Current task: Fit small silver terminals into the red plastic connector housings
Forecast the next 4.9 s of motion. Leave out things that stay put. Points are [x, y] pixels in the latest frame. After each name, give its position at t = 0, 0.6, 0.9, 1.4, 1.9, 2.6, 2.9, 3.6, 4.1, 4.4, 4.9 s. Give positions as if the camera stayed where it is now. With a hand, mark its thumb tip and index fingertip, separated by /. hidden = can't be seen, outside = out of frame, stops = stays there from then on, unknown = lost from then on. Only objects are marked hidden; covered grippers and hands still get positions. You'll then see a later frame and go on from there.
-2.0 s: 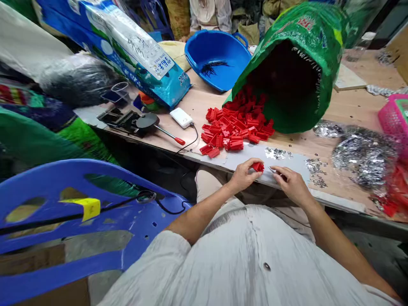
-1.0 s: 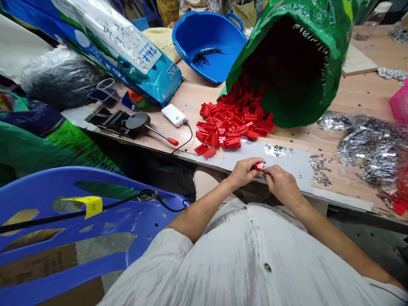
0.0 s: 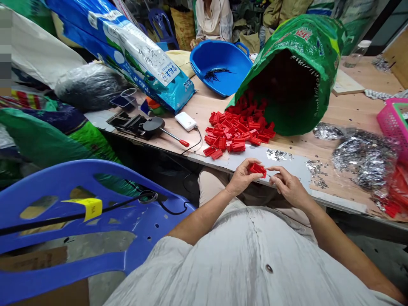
red plastic connector housing: [258, 170] [257, 169] [257, 169] [255, 169] [262, 175] [262, 191] hidden hidden hidden hidden hidden
red plastic connector housing: hidden hidden hidden hidden hidden hidden hidden [253, 147] [253, 177] [253, 182] [262, 178]
left hand: [263, 176]/[259, 163] [261, 175]/[264, 165] [261, 175]/[264, 166] [262, 177]/[261, 167] [260, 167]/[260, 172] [263, 183]/[260, 187] [258, 185]/[256, 184] [254, 183]/[253, 181] [258, 177]/[255, 172] [258, 176]/[258, 172] [261, 180]/[260, 171]
right hand: [272, 177]/[268, 171] [268, 175]/[264, 173] [268, 175]/[264, 174] [272, 174]/[268, 171] [270, 180]/[264, 169] [273, 175]/[266, 172] [255, 166]/[253, 158] [249, 150]/[249, 148] [272, 178]/[269, 178] [316, 168]/[314, 166] [311, 164]/[309, 164]

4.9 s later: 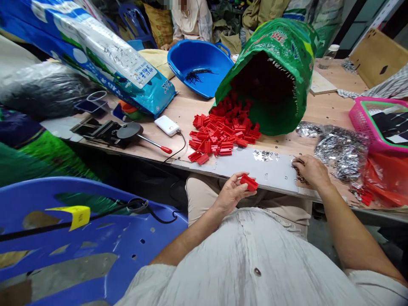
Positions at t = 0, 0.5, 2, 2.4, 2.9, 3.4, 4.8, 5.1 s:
red plastic connector housing: [249, 182] [251, 181] [253, 186] [255, 191] [254, 189] [252, 183] [249, 174] [249, 175]
small yellow-handled screwdriver: hidden hidden [272, 180] [271, 183] [270, 182] [280, 166] hidden [266, 176]
small silver terminal: hidden [268, 175] [259, 183] hidden hidden hidden hidden hidden
left hand: [248, 185]/[248, 174] [254, 189]/[253, 176] [251, 191]/[257, 180] [256, 196]/[262, 185] [258, 197]/[256, 184] [255, 189]/[250, 179] [251, 178]/[250, 164] [251, 180]/[250, 167]
right hand: [296, 162]/[295, 163] [272, 174]/[272, 174] [261, 183]/[264, 182] [260, 186]/[267, 185] [261, 188]/[259, 182] [271, 169]/[270, 166] [257, 185]/[255, 183] [262, 181]/[258, 169]

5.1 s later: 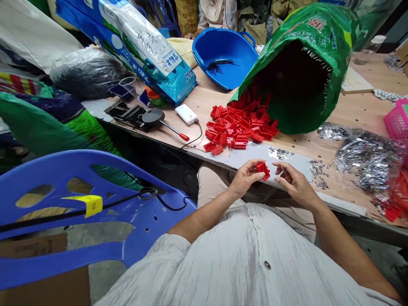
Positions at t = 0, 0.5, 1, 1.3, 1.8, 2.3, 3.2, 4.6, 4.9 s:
small yellow-handled screwdriver: [280, 173] [279, 175] [273, 174] [267, 174] hidden hidden hidden hidden hidden
left hand: [265, 175]/[264, 163] [264, 173]/[268, 163] [263, 174]/[267, 165] [263, 174]/[266, 166] [261, 165]/[257, 167] [261, 167]/[263, 170] [255, 187]/[252, 180] [254, 148]/[257, 143] [255, 156]/[257, 153]
right hand: [276, 178]/[272, 165] [274, 176]/[269, 173] [271, 175]/[266, 174] [269, 174]/[265, 174] [273, 178]/[267, 167] [273, 175]/[265, 170] [259, 143]/[262, 136] [319, 161]/[316, 161] [317, 161]/[315, 161]

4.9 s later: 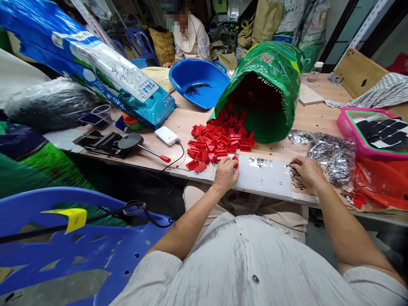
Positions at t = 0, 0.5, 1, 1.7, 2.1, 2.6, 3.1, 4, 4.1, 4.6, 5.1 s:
red plastic connector housing: [235, 161] [238, 171] [236, 173] [243, 178] [246, 183] [246, 185] [250, 192] [250, 192] [248, 189] [245, 185] [245, 182]
small yellow-handled screwdriver: hidden hidden hidden hidden hidden [269, 179] [264, 184] [269, 188] [276, 173] hidden hidden
small silver terminal: hidden hidden hidden [267, 170] [253, 180] hidden hidden hidden hidden hidden hidden
left hand: [237, 169]/[239, 165] [238, 175]/[240, 173] [240, 176]/[237, 171] [248, 181]/[243, 174] [249, 185]/[251, 179] [248, 186]/[249, 182] [254, 193]/[253, 190] [253, 200]/[246, 188] [251, 196]/[243, 184] [249, 191]/[243, 181] [247, 187]/[244, 176]
right hand: [293, 165]/[292, 165] [291, 164]/[290, 163] [290, 165]/[288, 164] [272, 171]/[271, 170] [256, 182]/[253, 182] [258, 180]/[257, 180] [252, 187]/[259, 186] [260, 192]/[257, 187] [267, 175]/[266, 173] [272, 161]/[271, 161] [271, 166]/[271, 166]

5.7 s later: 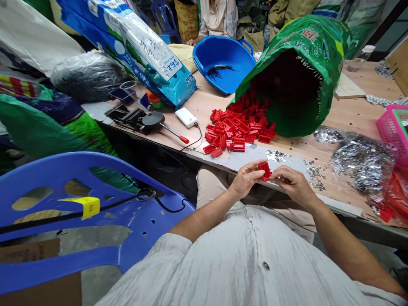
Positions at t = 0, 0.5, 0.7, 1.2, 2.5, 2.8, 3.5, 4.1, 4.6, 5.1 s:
red plastic connector housing: hidden hidden hidden hidden hidden hidden hidden [247, 157] [256, 171] [260, 173]
left hand: [265, 173]/[267, 161] [266, 178]/[266, 161] [264, 177]/[267, 166] [262, 177]/[268, 168] [259, 168]/[259, 173] [260, 169]/[262, 172] [255, 186]/[251, 182] [249, 174]/[248, 163] [260, 178]/[257, 171] [263, 177]/[262, 165]
right hand: [272, 180]/[269, 179] [279, 178]/[271, 169] [273, 179]/[266, 172] [270, 178]/[264, 176] [269, 182]/[262, 171] [271, 177]/[263, 174] [247, 155]/[247, 148] [253, 157]/[252, 152] [299, 164]/[297, 162] [308, 162]/[309, 164]

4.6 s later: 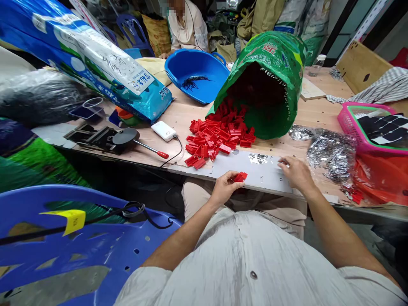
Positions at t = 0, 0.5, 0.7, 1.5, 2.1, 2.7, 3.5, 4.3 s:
red plastic connector housing: [240, 178] [243, 180] [244, 180] [244, 185] [247, 187] [249, 193] [244, 184] [244, 180]
small silver terminal: hidden hidden [286, 160] [250, 181] hidden hidden hidden hidden
left hand: [245, 184]/[242, 177] [246, 183]/[245, 171] [250, 186]/[244, 176] [253, 188]/[250, 180] [255, 191]/[253, 182] [257, 197]/[254, 188] [250, 191]/[244, 180] [252, 186]/[248, 174]
right hand: [280, 164]/[278, 163] [288, 161]/[289, 162] [287, 161]/[287, 160] [254, 183]/[250, 184] [253, 183]/[257, 182] [255, 190]/[258, 186] [274, 157]/[273, 157] [254, 178]/[255, 175]

